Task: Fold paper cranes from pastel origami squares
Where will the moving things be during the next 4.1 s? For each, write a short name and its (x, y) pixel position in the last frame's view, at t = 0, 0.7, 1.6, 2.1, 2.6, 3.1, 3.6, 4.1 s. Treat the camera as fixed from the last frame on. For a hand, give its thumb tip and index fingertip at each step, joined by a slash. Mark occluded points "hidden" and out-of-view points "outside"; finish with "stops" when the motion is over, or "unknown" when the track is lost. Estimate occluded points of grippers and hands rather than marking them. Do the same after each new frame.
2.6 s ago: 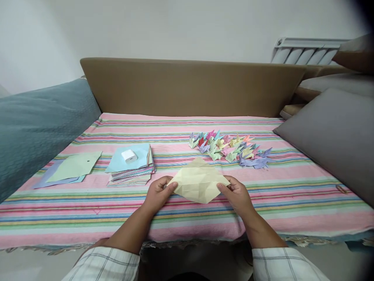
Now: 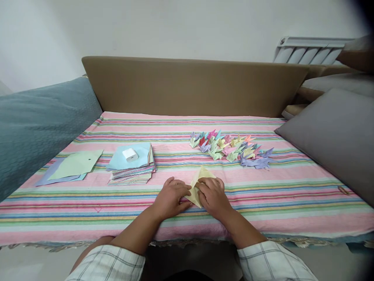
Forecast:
left hand: (192, 205)/(192, 198) (191, 203)/(191, 196) (189, 198)/(190, 183) (189, 198)/(190, 184) (189, 198)/(191, 184) (189, 199)/(190, 181) (189, 199)/(192, 182) (188, 198)/(194, 183)
right hand: (201, 191)/(194, 186) (196, 195)/(194, 190) (219, 180)/(218, 171) (220, 175)/(211, 166) (212, 179)/(205, 168) (203, 186)/(203, 171) (199, 192)/(198, 176) (208, 183)/(202, 174)

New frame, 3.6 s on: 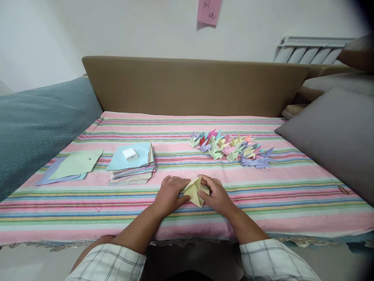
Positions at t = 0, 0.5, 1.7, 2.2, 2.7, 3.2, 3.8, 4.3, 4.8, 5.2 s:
left hand: (189, 198)/(192, 182) (188, 198)/(194, 182) (195, 207)/(198, 189) (194, 206)/(197, 190) (189, 194)/(195, 186) (190, 195)/(195, 187) (189, 195)/(193, 187) (191, 196)/(192, 188) (190, 191)/(192, 187) (191, 197)/(191, 186)
right hand: (199, 192)/(198, 176) (208, 183)/(202, 174) (203, 190)/(200, 183) (201, 191)/(200, 185) (206, 182)/(203, 179) (203, 188)/(196, 181) (211, 191)/(204, 186) (205, 198)/(201, 187) (199, 199)/(198, 188) (199, 195)/(197, 189)

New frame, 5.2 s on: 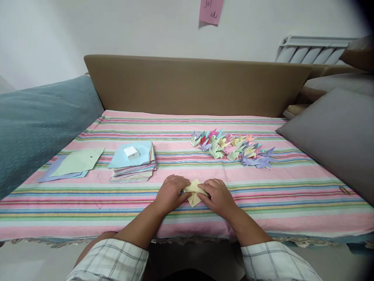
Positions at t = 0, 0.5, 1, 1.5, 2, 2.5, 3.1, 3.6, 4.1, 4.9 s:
left hand: (191, 195)/(192, 184) (183, 186)/(189, 184) (183, 188)/(188, 182) (184, 187)/(185, 182) (185, 195)/(186, 195) (190, 200)/(190, 192) (195, 201)/(194, 189) (199, 215)/(199, 195) (201, 210)/(197, 199) (199, 198)/(198, 193)
right hand: (199, 194)/(198, 188) (200, 194)/(196, 195) (198, 197)/(193, 189) (196, 197)/(192, 191) (198, 196)/(193, 189) (198, 199)/(194, 190) (200, 196)/(197, 194) stops

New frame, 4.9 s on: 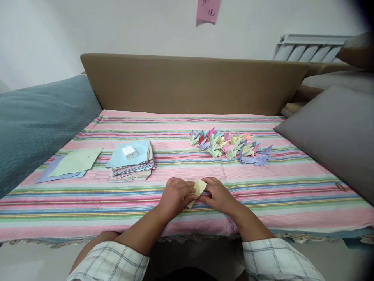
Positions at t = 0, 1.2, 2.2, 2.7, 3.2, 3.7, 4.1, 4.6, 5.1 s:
left hand: (197, 196)/(196, 192) (198, 196)/(196, 194) (194, 195)/(189, 198) (192, 196)/(184, 198) (192, 197)/(185, 197) (183, 197)/(177, 199) (177, 194)/(181, 194) (200, 218)/(202, 208) (200, 218)/(204, 207)
right hand: (198, 198)/(196, 192) (203, 197)/(200, 196) (204, 192)/(203, 196) (202, 193)/(204, 195) (200, 194)/(205, 197) (200, 195)/(205, 197) (200, 194)/(205, 196) (206, 192)/(206, 193) (207, 193)/(207, 195)

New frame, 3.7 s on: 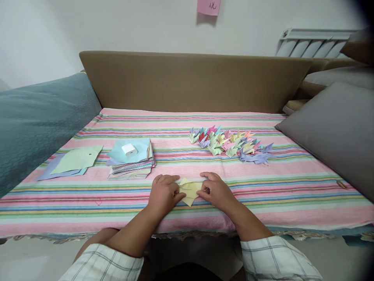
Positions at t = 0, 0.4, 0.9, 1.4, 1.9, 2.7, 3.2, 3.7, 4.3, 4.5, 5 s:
left hand: (183, 195)/(176, 196) (176, 192)/(181, 192) (199, 215)/(201, 206) (199, 215)/(203, 205) (200, 216)/(205, 204) (200, 217)/(205, 205) (200, 217)/(205, 204) (200, 217)/(205, 204) (186, 185)/(186, 182) (184, 186)/(187, 184) (185, 187)/(189, 187)
right hand: (200, 192)/(204, 195) (199, 191)/(204, 194) (206, 190)/(205, 190) (207, 190)/(206, 193) (206, 192)/(206, 192) (206, 190)/(206, 192) (210, 190)/(208, 187) (207, 185)/(206, 177) (199, 184)/(196, 183) (199, 184)/(195, 183) (199, 185)/(192, 185)

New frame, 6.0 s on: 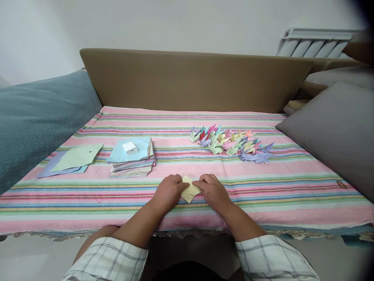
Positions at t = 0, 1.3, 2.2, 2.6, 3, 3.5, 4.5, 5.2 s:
pale yellow origami paper: (189, 190) (189, 189) (189, 183) (188, 183) (192, 184) (193, 185) (189, 182) (192, 184)
left hand: (184, 188)/(188, 187) (181, 187)/(187, 186) (200, 217)/(198, 191) stops
right hand: (199, 185)/(191, 183) (200, 185)/(192, 184) (196, 183)/(195, 181) (196, 181)/(195, 184) (204, 188)/(201, 181) (207, 184)/(203, 185) (196, 201)/(188, 185) (202, 196)/(196, 180)

